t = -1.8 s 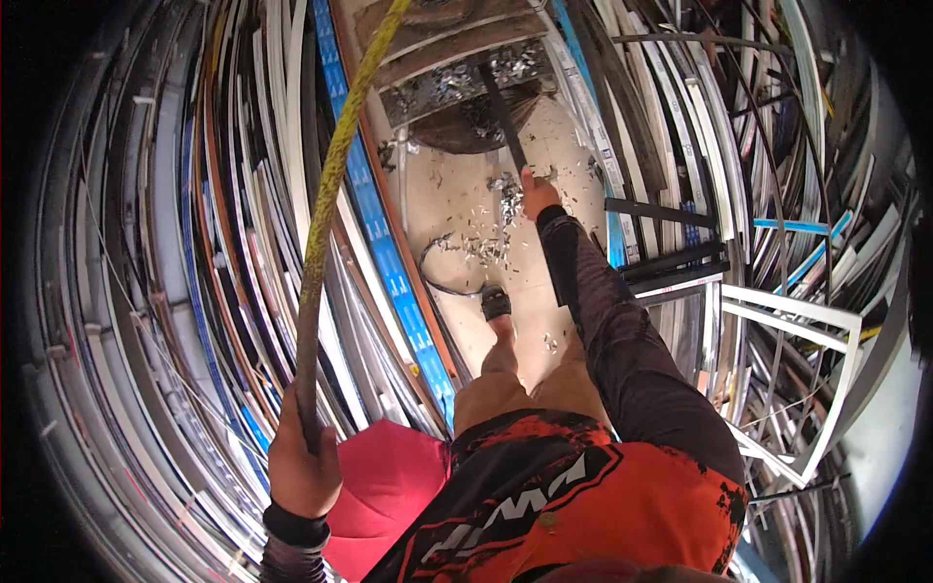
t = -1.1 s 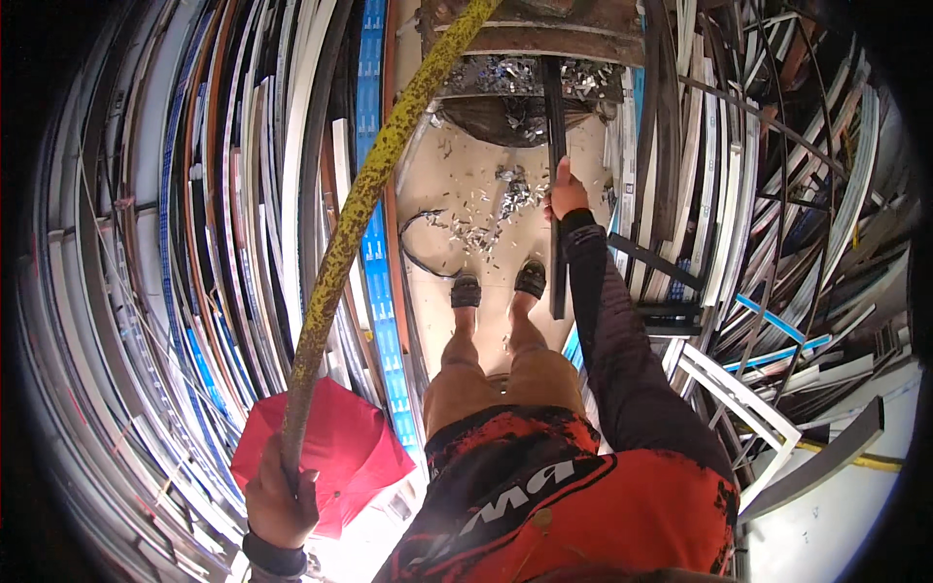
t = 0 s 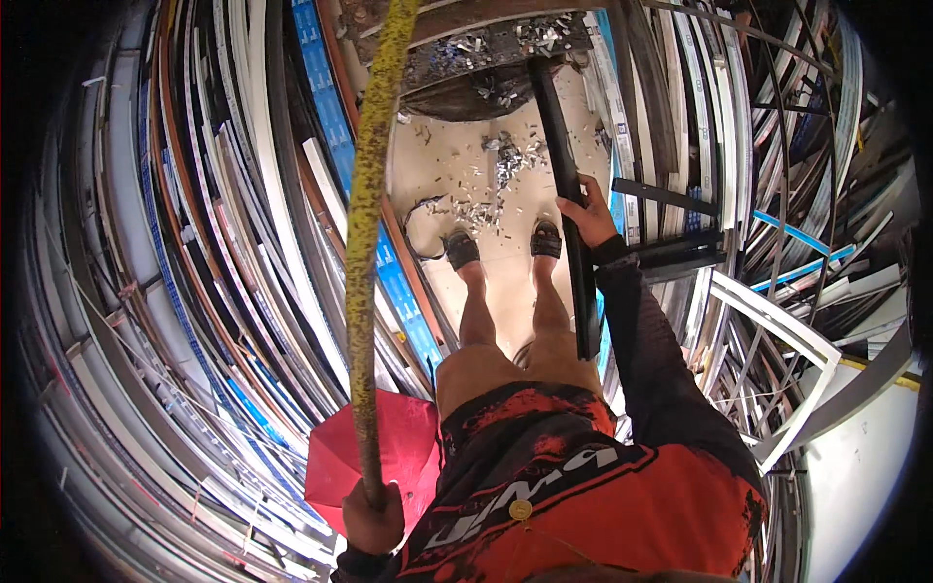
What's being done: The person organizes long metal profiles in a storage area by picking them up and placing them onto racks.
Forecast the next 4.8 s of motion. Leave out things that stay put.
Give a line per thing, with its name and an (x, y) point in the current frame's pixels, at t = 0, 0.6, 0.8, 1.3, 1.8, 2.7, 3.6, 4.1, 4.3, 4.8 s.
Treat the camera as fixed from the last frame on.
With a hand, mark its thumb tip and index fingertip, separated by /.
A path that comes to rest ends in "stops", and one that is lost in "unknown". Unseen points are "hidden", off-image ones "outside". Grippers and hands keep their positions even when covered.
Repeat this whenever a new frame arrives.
yellow press lever: (364, 204) (313, 224) (304, 226) (398, 165) (294, 202) (284, 184) (343, 227) (414, 253) (445, 246) (362, 241)
black metal profile with white film: (570, 201) (568, 161) (565, 146) (578, 146) (556, 145) (558, 149) (551, 135) (573, 133) (568, 178) (595, 155)
left hand: (394, 484)/(384, 494) (378, 486)/(375, 507) (379, 500)/(374, 518) (411, 365)/(407, 364) (389, 496)/(382, 517) (386, 499)/(383, 519) (400, 501)/(392, 519) (418, 497)/(408, 510) (423, 495)/(410, 506) (403, 492)/(394, 508)
right hand: (562, 198)/(569, 181) (571, 150)/(567, 136) (569, 136)/(563, 122) (565, 128)/(559, 117) (559, 129)/(558, 123) (547, 148)/(562, 142) (531, 81)/(551, 64) (544, 97)/(569, 67) (556, 143)/(568, 126) (583, 107)/(574, 112)

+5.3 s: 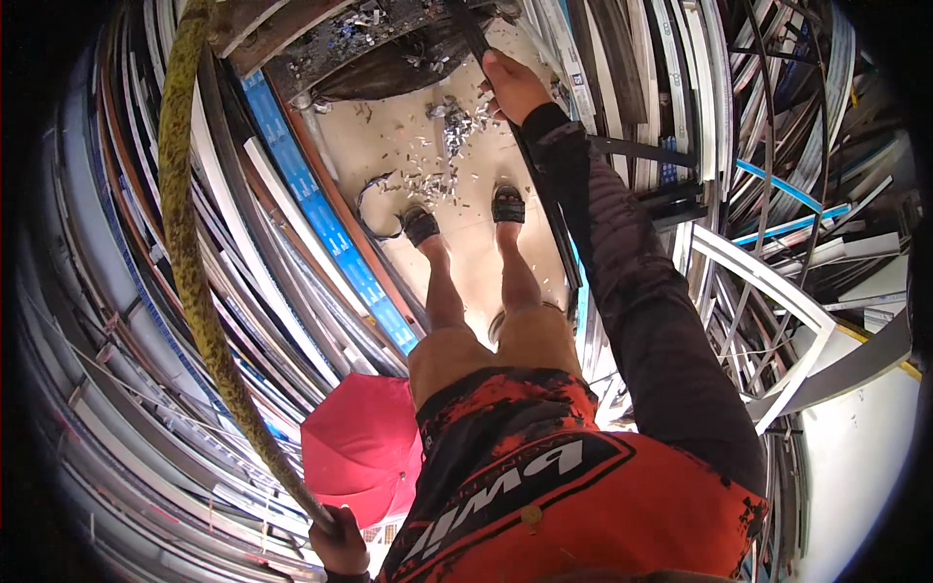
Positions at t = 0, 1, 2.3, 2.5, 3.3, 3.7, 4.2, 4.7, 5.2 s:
yellow press lever: (188, 270) (219, 270) (147, 251) (142, 248) (209, 205) (209, 205) (172, 236) (224, 192) (210, 186)
black metal profile with white film: (513, 117) (507, 103) (584, 165) (640, 170) (536, 259) (558, 139) (529, 105) (547, 94) (553, 98)
left hand: (344, 509)/(341, 529) (347, 512)/(347, 523) (327, 502)/(322, 521) (318, 500)/(315, 515) (576, 227)/(556, 220) (351, 475)/(271, 495) (310, 489)/(293, 481) (337, 402)/(336, 417) (330, 429)/(329, 445)
right hand: (485, 60)/(482, 60) (477, 33)/(474, 36) (572, 136)/(575, 139) (641, 151)/(636, 154) (618, 333)/(639, 297) (561, 140)/(551, 129) (532, 91)/(521, 94) (547, 73)/(535, 81) (542, 74)/(541, 97)

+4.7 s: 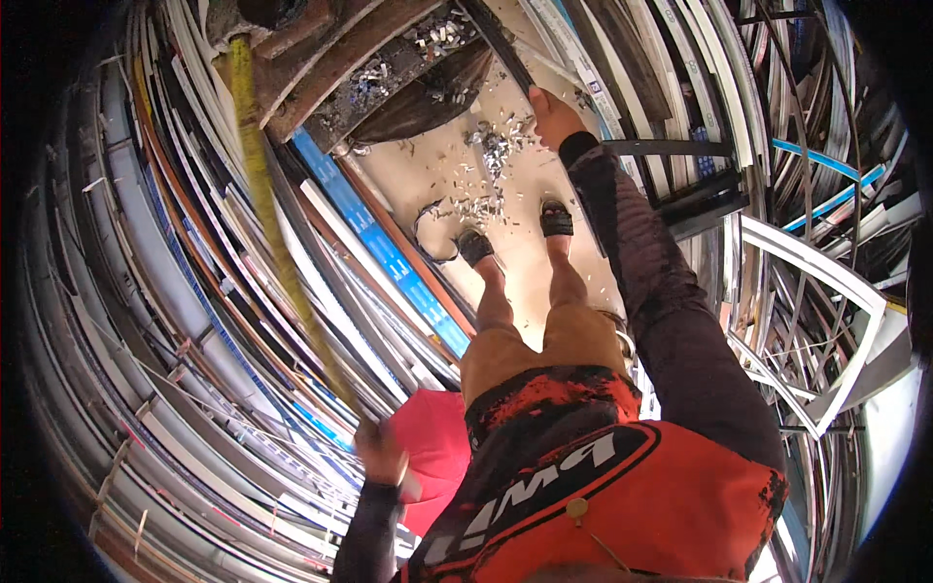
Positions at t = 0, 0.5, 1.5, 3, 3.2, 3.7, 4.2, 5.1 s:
yellow press lever: (276, 240) (262, 237) (254, 287) (285, 294) (317, 297) (407, 194) (349, 267) (226, 293)
black metal profile with white film: (539, 105) (546, 107) (541, 170) (483, 164) (473, 150) (480, 138) (509, 155) (487, 158)
left hand: (384, 409)/(385, 423) (378, 432)/(377, 447) (366, 481)/(364, 497) (377, 488)/(376, 503) (381, 488)/(378, 504) (422, 363)/(413, 366) (393, 449)/(390, 458) (359, 478)/(361, 503)
right hand: (530, 86)/(528, 95) (525, 88)/(538, 108) (549, 176)/(556, 190) (485, 166)/(498, 181) (480, 143)/(493, 165) (466, 129)/(483, 148) (519, 167)/(513, 156) (482, 148)/(486, 139)

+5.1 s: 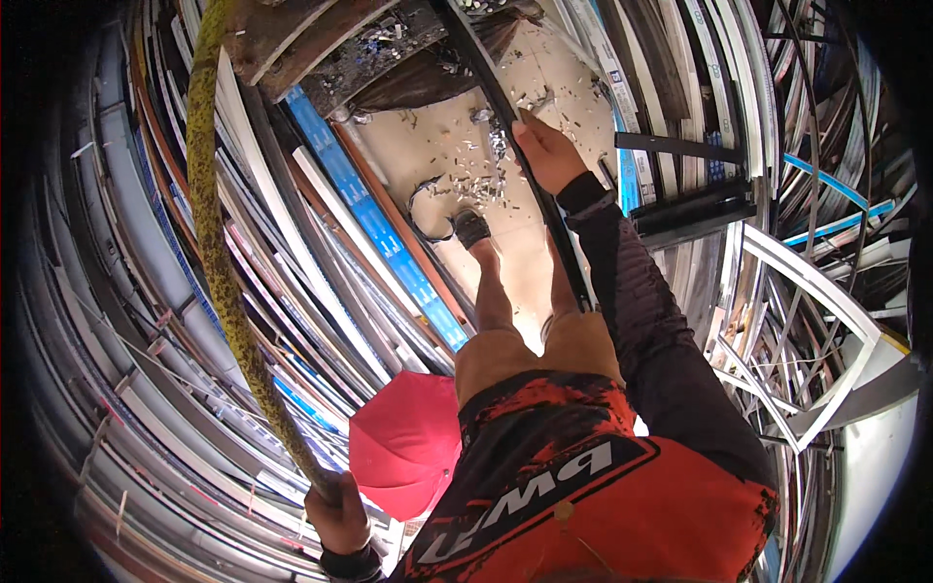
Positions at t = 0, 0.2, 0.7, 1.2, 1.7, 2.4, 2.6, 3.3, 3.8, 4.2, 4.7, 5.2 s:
yellow press lever: (211, 255) (204, 249) (207, 240) (299, 163) (249, 244) (246, 223) (257, 202) (250, 225) (197, 240) (125, 257) (123, 300) (124, 335)
black metal profile with white film: (518, 138) (521, 134) (510, 108) (466, 108) (507, 107) (494, 102) (516, 99) (505, 110) (651, 214) (674, 197) (691, 181) (691, 181)
black metal profile with white film: (679, 146) (679, 146) (679, 146) (679, 146) (679, 146) (679, 146) (679, 146) (679, 146) (679, 146) (679, 146) (676, 146) (665, 118)
left hand: (346, 472)/(348, 499) (347, 472)/(344, 496) (347, 473)/(349, 498) (399, 305)/(397, 303) (346, 458)/(342, 468) (354, 443)/(350, 453) (361, 444)/(357, 455) (352, 459)/(353, 470) (326, 451)/(322, 468) (299, 420)/(298, 437) (304, 408)/(302, 429) (275, 472)/(273, 482)
right hand: (515, 127)/(517, 119) (518, 129)/(521, 116) (499, 89)/(500, 83) (480, 89)/(476, 95) (486, 88)/(491, 99) (501, 82)/(513, 101) (511, 81)/(524, 100) (497, 100)/(510, 122) (634, 231)/(645, 237) (657, 184)/(672, 204) (668, 143)/(680, 166) (645, 133)/(641, 122)

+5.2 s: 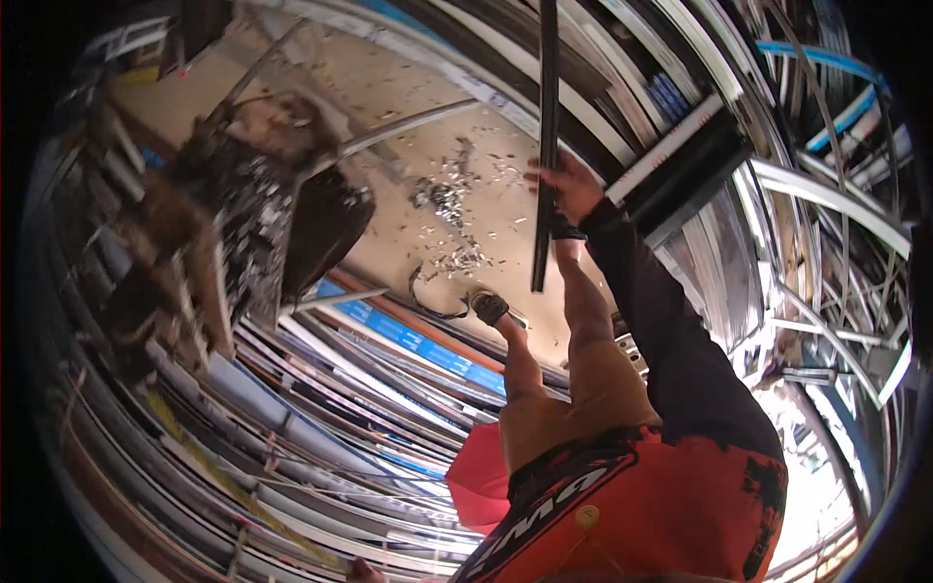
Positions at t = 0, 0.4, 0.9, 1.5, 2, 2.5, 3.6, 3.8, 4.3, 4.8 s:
yellow press lever: (230, 493) (237, 449) (243, 443) (242, 453) (234, 444) (275, 390) (256, 459) (254, 459) (260, 456) (290, 331)
black metal profile with white film: (548, 146) (413, 281) (382, 331) (393, 320) (375, 298) (386, 279) (414, 318) (400, 308) (367, 310) (361, 319)
left hand: (349, 547)/(351, 552) (341, 538)/(341, 540) (340, 536)/(340, 537) (336, 538)/(341, 543) (341, 536)/(346, 540) (380, 478)/(377, 479) (349, 534)/(351, 542) (347, 534)/(350, 541) (354, 540)/(357, 549) (378, 399)/(387, 405)
right hand: (545, 169)/(542, 148) (464, 306)/(462, 276) (409, 320)/(417, 293) (416, 302)/(421, 275) (387, 279)/(399, 256) (398, 259)/(419, 246) (437, 301)/(459, 299) (408, 289)/(433, 284) (364, 289)/(399, 279) (358, 302)/(398, 290)

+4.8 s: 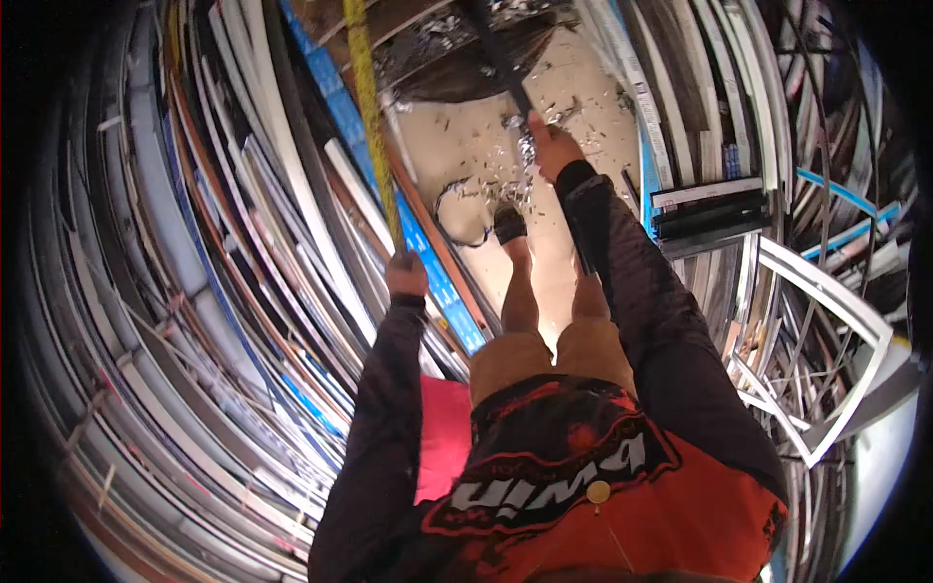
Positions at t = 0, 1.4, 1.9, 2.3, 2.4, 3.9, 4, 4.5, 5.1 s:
yellow press lever: (370, 124) (352, 119) (272, 197) (290, 181) (312, 172) (381, 144) (375, 147) (331, 154) (219, 257)
black metal profile with white film: (535, 128) (561, 119) (566, 119) (570, 106) (574, 115) (529, 52) (528, 55) (584, 141) (484, 153)
left hand: (411, 254)/(413, 268) (406, 263)/(400, 263) (330, 404)/(324, 424) (344, 383)/(338, 399) (348, 384)/(342, 400) (399, 416)/(397, 407) (392, 421)/(391, 411) (330, 389)/(322, 375) (277, 391)/(244, 379)
right hand: (530, 119)/(534, 147) (559, 130)/(564, 92) (561, 126)/(571, 115) (580, 118)/(588, 104) (569, 124)/(584, 106) (525, 43)/(539, 85) (522, 48)/(540, 87) (580, 138)/(600, 151) (519, 221)/(548, 146)

